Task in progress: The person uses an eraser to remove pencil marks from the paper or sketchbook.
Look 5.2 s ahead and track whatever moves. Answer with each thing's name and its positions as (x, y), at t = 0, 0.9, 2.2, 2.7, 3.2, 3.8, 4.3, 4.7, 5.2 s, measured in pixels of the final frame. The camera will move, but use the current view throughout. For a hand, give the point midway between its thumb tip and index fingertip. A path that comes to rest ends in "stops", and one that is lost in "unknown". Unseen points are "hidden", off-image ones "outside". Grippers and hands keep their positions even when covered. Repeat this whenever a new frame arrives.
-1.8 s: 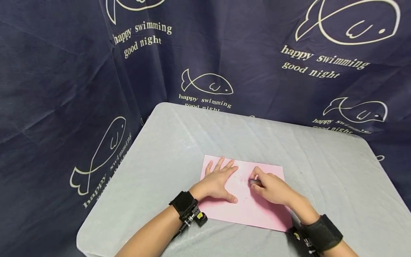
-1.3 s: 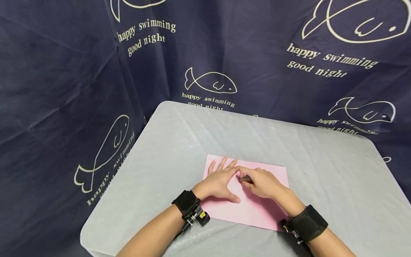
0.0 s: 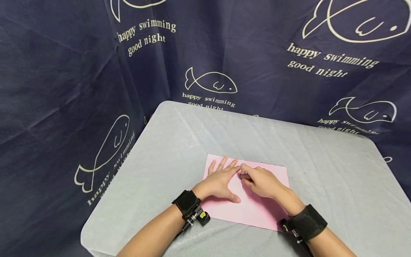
small dark eraser: (245, 176) (268, 183) (265, 182) (257, 178) (254, 179) (266, 180) (242, 175) (250, 177) (267, 181)
right hand: (242, 180) (267, 189) (259, 188) (253, 182) (249, 184) (262, 185) (237, 179) (246, 183) (264, 187)

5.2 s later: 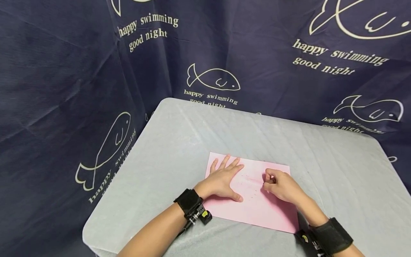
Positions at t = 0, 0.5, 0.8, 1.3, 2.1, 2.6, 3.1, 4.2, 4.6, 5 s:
small dark eraser: (270, 181) (262, 175) (252, 174) (265, 178) (255, 172) (255, 176) (267, 179) (253, 172) (269, 178) (268, 175)
right hand: (267, 186) (257, 179) (246, 178) (260, 183) (249, 177) (251, 181) (264, 185) (249, 178) (264, 183) (263, 180)

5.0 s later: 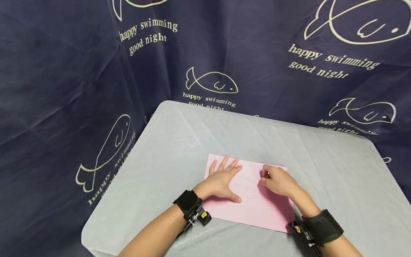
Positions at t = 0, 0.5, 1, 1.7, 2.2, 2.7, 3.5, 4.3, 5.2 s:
small dark eraser: (266, 176) (250, 174) (260, 177) (262, 175) (250, 176) (261, 178) (252, 173) (269, 177) (259, 174)
right hand: (261, 181) (244, 178) (256, 182) (256, 179) (245, 179) (257, 183) (246, 178) (264, 182) (253, 178)

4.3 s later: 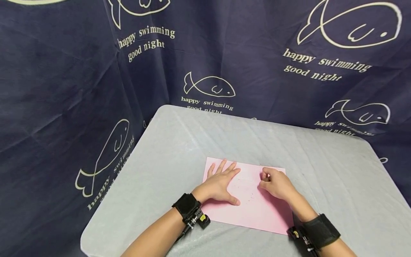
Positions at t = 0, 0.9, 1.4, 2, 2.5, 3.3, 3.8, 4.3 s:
small dark eraser: (266, 178) (256, 176) (266, 177) (244, 174) (253, 174) (273, 178) (261, 171) (262, 167)
right hand: (262, 184) (251, 180) (261, 182) (239, 177) (248, 179) (268, 182) (257, 173) (258, 170)

